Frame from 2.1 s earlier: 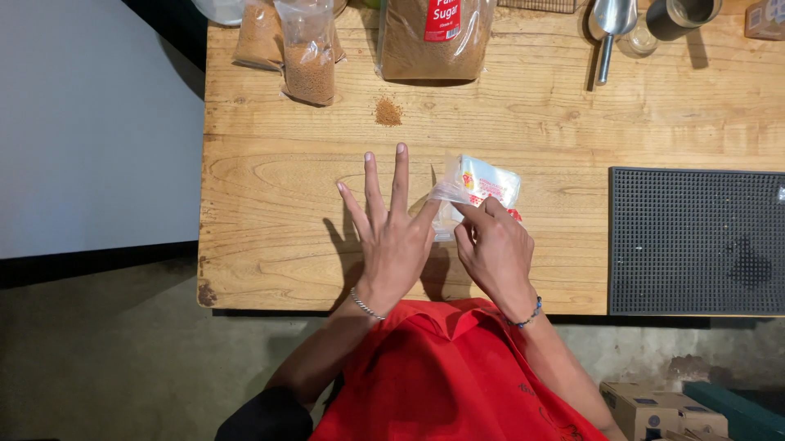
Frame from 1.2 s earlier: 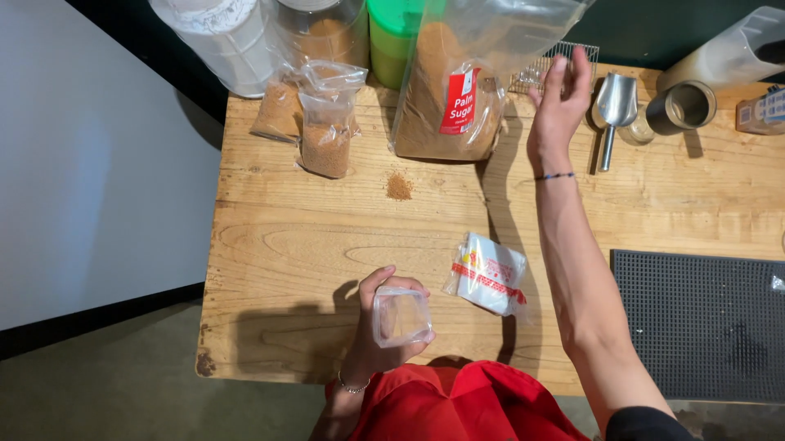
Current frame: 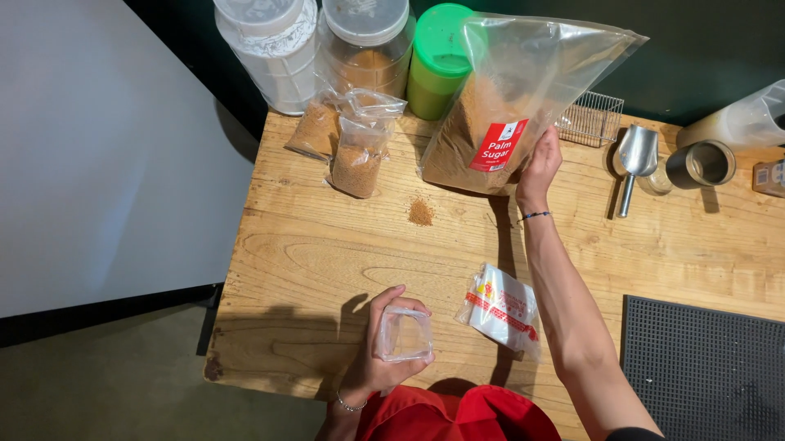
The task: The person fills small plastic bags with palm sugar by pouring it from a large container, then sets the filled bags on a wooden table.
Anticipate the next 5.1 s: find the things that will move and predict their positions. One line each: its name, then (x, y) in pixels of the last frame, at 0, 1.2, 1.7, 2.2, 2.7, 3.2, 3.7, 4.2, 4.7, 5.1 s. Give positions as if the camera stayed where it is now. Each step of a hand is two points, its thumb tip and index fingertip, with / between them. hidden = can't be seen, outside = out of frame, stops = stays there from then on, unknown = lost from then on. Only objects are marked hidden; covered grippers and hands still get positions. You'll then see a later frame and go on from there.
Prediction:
large palm sugar bag with red label: (500, 116) (592, 265) (590, 353) (598, 369) (612, 370) (613, 362) (594, 367) (592, 368) stops
small clear plastic bag: (405, 336) (420, 317) (437, 353) (450, 359) (453, 361) (451, 353) (448, 346) stops
left hand: (432, 356)/(403, 292) (445, 330)/(404, 283) (464, 361)/(433, 317) (471, 373)/(451, 325) (479, 374)/(457, 325) (471, 368)/(454, 321) (461, 354)/(451, 321) (471, 363)/(450, 315) (467, 357)/(451, 314) (469, 357)/(451, 314)
right hand: (544, 135)/(531, 128) (678, 271)/(672, 278) (709, 383)/(705, 391) (720, 411)/(717, 403) (752, 425)/(747, 381) (744, 375)/(721, 372) (707, 415)/(693, 394) outside/(692, 395) outside/(698, 396) outside/(693, 404)

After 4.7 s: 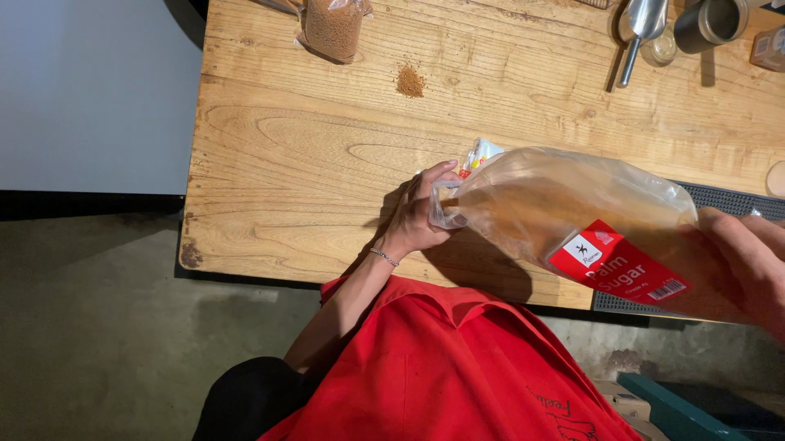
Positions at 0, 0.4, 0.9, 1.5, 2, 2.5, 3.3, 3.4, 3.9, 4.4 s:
large palm sugar bag with red label: (586, 227) (587, 228) (585, 228) (585, 228) (579, 235) (573, 240) (552, 253) (545, 254) (555, 262) (545, 230)
left hand: (464, 218)/(450, 167) (467, 216)/(451, 166) (465, 219)/(449, 166) (463, 218)/(446, 164) (461, 221)/(446, 163) (466, 222)/(447, 167) (444, 221)/(440, 161) (443, 216)/(441, 160) (471, 218)/(446, 158) (475, 218)/(453, 157)
right hand: (667, 307)/(701, 219) (663, 300)/(696, 225) (679, 299)/(697, 224) (679, 311)/(692, 230) (657, 322)/(673, 248) (650, 314)/(669, 255) (646, 279)/(638, 275) (630, 280)/(625, 277) (634, 262)/(614, 270) (590, 249)/(578, 258)

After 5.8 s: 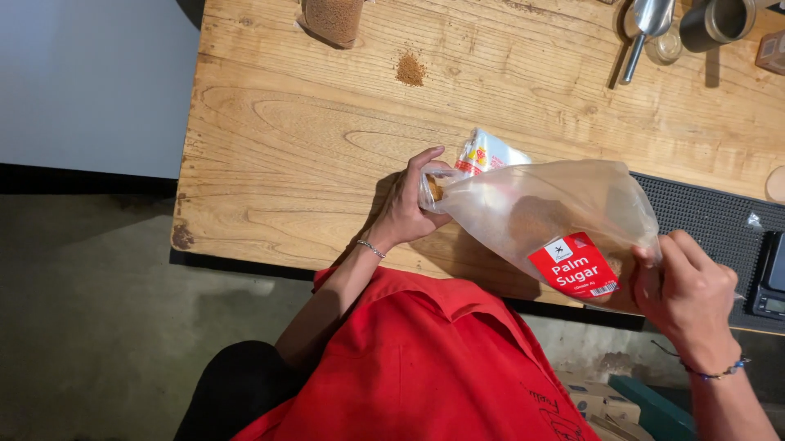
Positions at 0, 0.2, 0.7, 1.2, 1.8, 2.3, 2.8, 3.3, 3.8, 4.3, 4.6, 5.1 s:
large palm sugar bag with red label: (558, 227) (560, 224) (561, 222) (562, 222) (562, 223) (563, 224) (563, 225) (539, 225) (557, 231) (546, 231) (543, 233) (541, 225)
small clear plastic bag: (435, 189) (438, 190) (442, 193) (445, 195) (445, 195) (444, 195) (443, 195) (435, 194) (434, 190) (391, 162) (388, 163) (315, 105)
left hand: (460, 214)/(439, 151) (456, 212)/(441, 154) (460, 214)/(445, 156) (463, 210)/(449, 163) (458, 212)/(447, 157) (460, 215)/(443, 157) (461, 210)/(443, 158) (456, 207)/(436, 149) (440, 191)/(447, 168) (390, 138)/(408, 145) (406, 158)/(407, 141) (312, 57)/(310, 86)
right hand: (650, 241)/(660, 270) (648, 238)/(665, 264) (663, 235)/(686, 260) (656, 241)/(691, 260) (649, 280)/(683, 244) (656, 275)/(687, 247) (654, 274)/(689, 249) (622, 253)/(633, 277) (606, 266)/(594, 287) (589, 271)/(566, 279) (585, 271)/(564, 280) (584, 265)/(569, 289)

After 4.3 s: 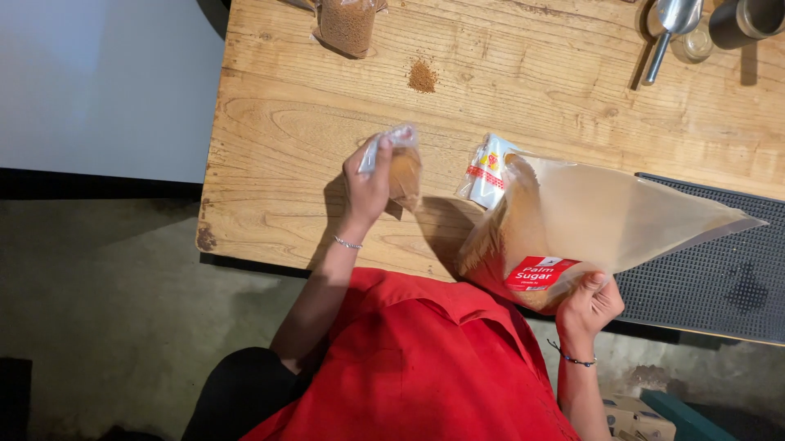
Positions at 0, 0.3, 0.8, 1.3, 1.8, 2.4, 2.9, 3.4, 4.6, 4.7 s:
large palm sugar bag with red label: (558, 235) (553, 238) (550, 229) (538, 188) outside outside stops
small clear plastic bag: (399, 165) (396, 167) (326, 112) (298, 3) stops
pack of plastic bags with red print: (489, 170) (489, 170) (489, 170) (489, 170) (489, 170) (489, 170) (510, 168) (502, 167) stops
left hand: (391, 143)/(411, 150) (408, 162)/(410, 145) (320, 66)/(318, 94) outside (290, 109)/(313, 142) (411, 156)/(416, 165) (502, 217)/(518, 170) (505, 224)/(530, 177) (509, 235)/(528, 188) (510, 236)/(528, 189)
right hand: (603, 278)/(580, 285) (599, 278)/(577, 286) (596, 271)/(581, 295) (591, 221)/(586, 255) outside (557, 34)/(558, 30) (525, 212)/(522, 204) (515, 218)/(508, 199) (508, 223)/(513, 228) (509, 222)/(514, 227)

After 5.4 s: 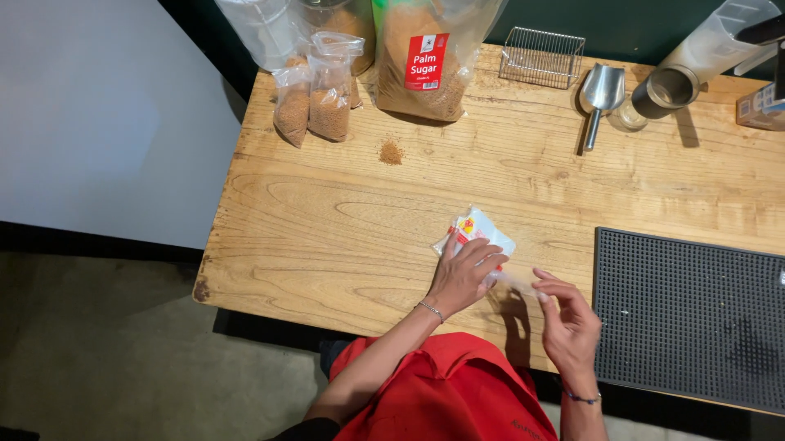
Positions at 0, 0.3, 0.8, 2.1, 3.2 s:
pack of plastic bags with red print: (476, 241) (495, 227) (494, 235) stops
small clear plastic bag: (518, 283) (681, 367) (518, 272) (495, 294) (448, 282)
left hand: (490, 276)/(504, 259) (547, 305)/(555, 240) (445, 280)/(495, 281) (438, 285)/(438, 285) (431, 283)/(432, 258)
right hand: (541, 293)/(538, 294) outside (616, 242)/(620, 255) (554, 274)/(573, 260) (484, 274)/(471, 264)

